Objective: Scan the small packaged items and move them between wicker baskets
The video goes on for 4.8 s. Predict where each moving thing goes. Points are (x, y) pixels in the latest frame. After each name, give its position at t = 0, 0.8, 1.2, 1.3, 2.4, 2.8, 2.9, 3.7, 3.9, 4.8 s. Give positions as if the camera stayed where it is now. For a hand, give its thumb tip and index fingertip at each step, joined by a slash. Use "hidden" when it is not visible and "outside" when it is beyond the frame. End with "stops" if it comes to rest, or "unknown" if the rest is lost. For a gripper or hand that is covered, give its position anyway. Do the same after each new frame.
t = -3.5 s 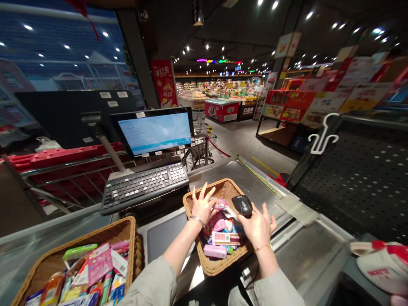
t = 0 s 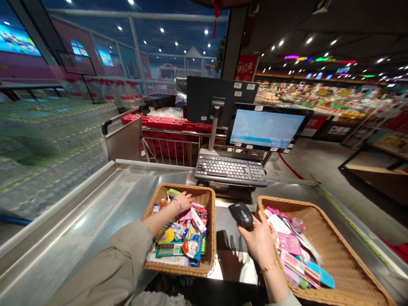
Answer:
flat pink packet: (187, 215) (193, 215) (193, 213) (192, 214) (210, 202) (215, 202) (215, 202) (219, 205) stops
left hand: (188, 206)/(191, 209) (185, 224)/(188, 211) (186, 224)/(186, 209) (186, 224)/(186, 209) (204, 210)/(202, 195) (210, 211)/(208, 195) unknown
right hand: (241, 225)/(243, 217) (244, 228)/(245, 218) (246, 231)/(247, 219) (247, 231)/(247, 219) (249, 228)/(247, 220) (248, 227)/(245, 218) (247, 228)/(245, 219) (241, 228)/(239, 223) (241, 229)/(239, 224) (240, 232)/(237, 224)

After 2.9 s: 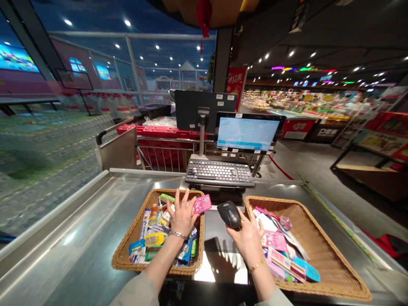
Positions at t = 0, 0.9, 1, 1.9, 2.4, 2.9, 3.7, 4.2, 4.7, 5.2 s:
black handheld barcode scanner: (229, 214) (224, 215) (224, 215) (222, 217) (221, 217) (226, 215) (253, 217) (270, 222) (286, 228) (308, 237)
flat pink packet: (202, 203) (205, 206) (206, 206) (206, 205) (206, 205) (207, 204) (230, 207) (248, 213) (267, 218) (281, 226)
right hand: (231, 225)/(229, 218) (225, 226)/(224, 221) (225, 227)/(224, 222) (224, 229)/(222, 222) (224, 229)/(221, 224) (227, 227)/(226, 220) (252, 227)/(252, 220) (268, 230)/(271, 221) (284, 236)/(286, 229) (305, 245)/(307, 241)

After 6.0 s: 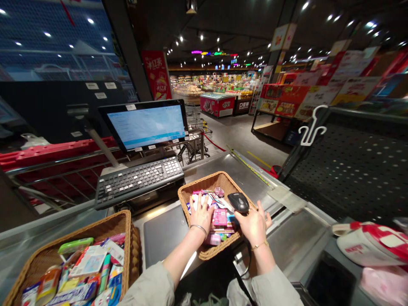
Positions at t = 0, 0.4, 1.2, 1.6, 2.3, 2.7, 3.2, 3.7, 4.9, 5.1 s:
black handheld barcode scanner: (239, 202) (240, 203) (194, 205) (170, 212) (156, 221) (157, 220) (157, 221) (159, 222) (152, 228) (151, 229)
flat pink packet: (218, 218) (211, 232) stops
slim white and blue packet: (115, 251) (115, 251) (115, 251) (115, 251) (115, 251) (115, 251) (115, 251) (115, 251) (100, 246) (100, 241)
left hand: (213, 220)/(214, 208) (214, 226)/(214, 208) (176, 227)/(168, 208) (143, 237)/(136, 220) (108, 260)/(113, 242) (112, 264)/(117, 246) (118, 263)/(120, 247) (122, 255)/(122, 249) (83, 258)/(89, 249) (85, 254)/(89, 247)
right hand: (237, 210)/(240, 205) (237, 210)/(241, 205) (193, 215)/(197, 207) (169, 224)/(174, 218) (155, 231)/(159, 222) (156, 231)/(160, 224) (155, 232)/(160, 222) (158, 232)/(161, 224) (152, 240)/(154, 230) (152, 242)/(154, 229)

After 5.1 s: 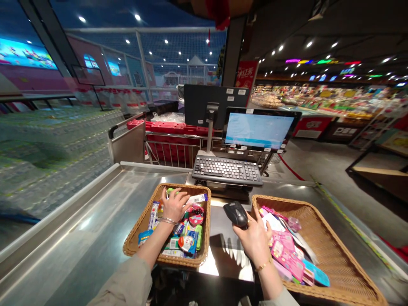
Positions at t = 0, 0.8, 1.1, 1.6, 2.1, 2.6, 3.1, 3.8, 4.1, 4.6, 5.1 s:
black handheld barcode scanner: (236, 213) (229, 215) (227, 216) (227, 216) (227, 217) (230, 216) (243, 213) (260, 216) (267, 218) (285, 223) (305, 230)
slim white and blue packet: (198, 198) (211, 198) (213, 198) (213, 198) (213, 198) (215, 197) (222, 203) (236, 209) (243, 212) (258, 217) (274, 220)
left hand: (190, 201)/(191, 198) (204, 202)/(203, 198) (206, 202)/(205, 198) (208, 202)/(206, 199) (208, 202)/(206, 198) (209, 202)/(207, 198) (215, 205)/(214, 200) (227, 209)/(227, 203) (233, 211)/(234, 204) (246, 213)/(248, 206) (263, 215)/(265, 210)
right hand: (237, 225)/(237, 215) (231, 227)/(230, 222) (230, 228)/(228, 221) (231, 229)/(228, 221) (231, 230)/(227, 222) (233, 228)/(230, 221) (244, 225)/(243, 215) (258, 225)/(258, 221) (267, 227)/(268, 220) (283, 230)/(285, 224) (302, 237)/(303, 233)

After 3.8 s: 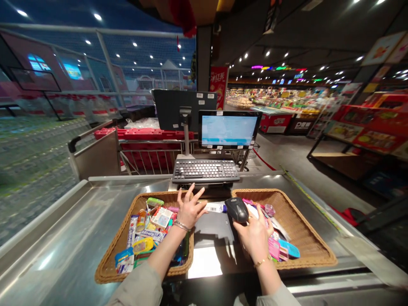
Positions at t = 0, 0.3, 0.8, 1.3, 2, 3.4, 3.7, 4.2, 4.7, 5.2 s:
black handheld barcode scanner: (237, 210) (244, 210) (258, 211) (275, 214) (296, 219) (308, 216) (297, 211) (277, 205) (251, 203) (227, 204)
slim white and blue packet: (215, 207) (222, 209) (235, 211) (249, 211) (266, 212) (273, 209) (273, 209) hidden hidden hidden
left hand: (208, 209)/(208, 203) (214, 210)/(214, 203) (226, 209)/(226, 203) (241, 208)/(242, 203) (257, 209)/(259, 204) (267, 204)/(267, 204) (266, 205)/(264, 193) (250, 205)/(246, 189) (227, 208)/(222, 191) (199, 211)/(193, 194)
right hand: (236, 218)/(237, 214) (243, 219)/(245, 212) (257, 218)/(259, 212) (273, 221)/(274, 217) (292, 224)/(296, 223) (305, 221)/(306, 221) (294, 215)/(296, 214) (274, 209)/(276, 208) (249, 210)/(250, 208) (226, 212)/(228, 208)

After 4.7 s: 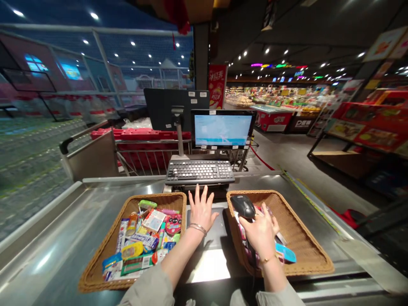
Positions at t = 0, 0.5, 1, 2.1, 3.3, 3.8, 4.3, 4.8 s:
black handheld barcode scanner: (244, 207) (220, 208) (210, 207) (209, 209) stops
small orange bottle: (132, 223) (132, 223) (132, 223) (132, 223) (133, 225) (133, 225) (148, 216) (179, 214)
left hand: (219, 212)/(214, 194) (190, 215)/(185, 197) (164, 224)/(161, 209) (135, 232)/(126, 221) (134, 229)/(131, 232) (134, 230)/(130, 231) (142, 226)/(142, 218) (174, 222)/(174, 213)
right hand: (241, 214)/(243, 212) (218, 217)/(220, 212) (209, 217)/(211, 212) (207, 218)/(211, 213) (209, 217)/(212, 213) (209, 218)/(213, 214) (208, 219)/(211, 213) (209, 221)/(211, 213)

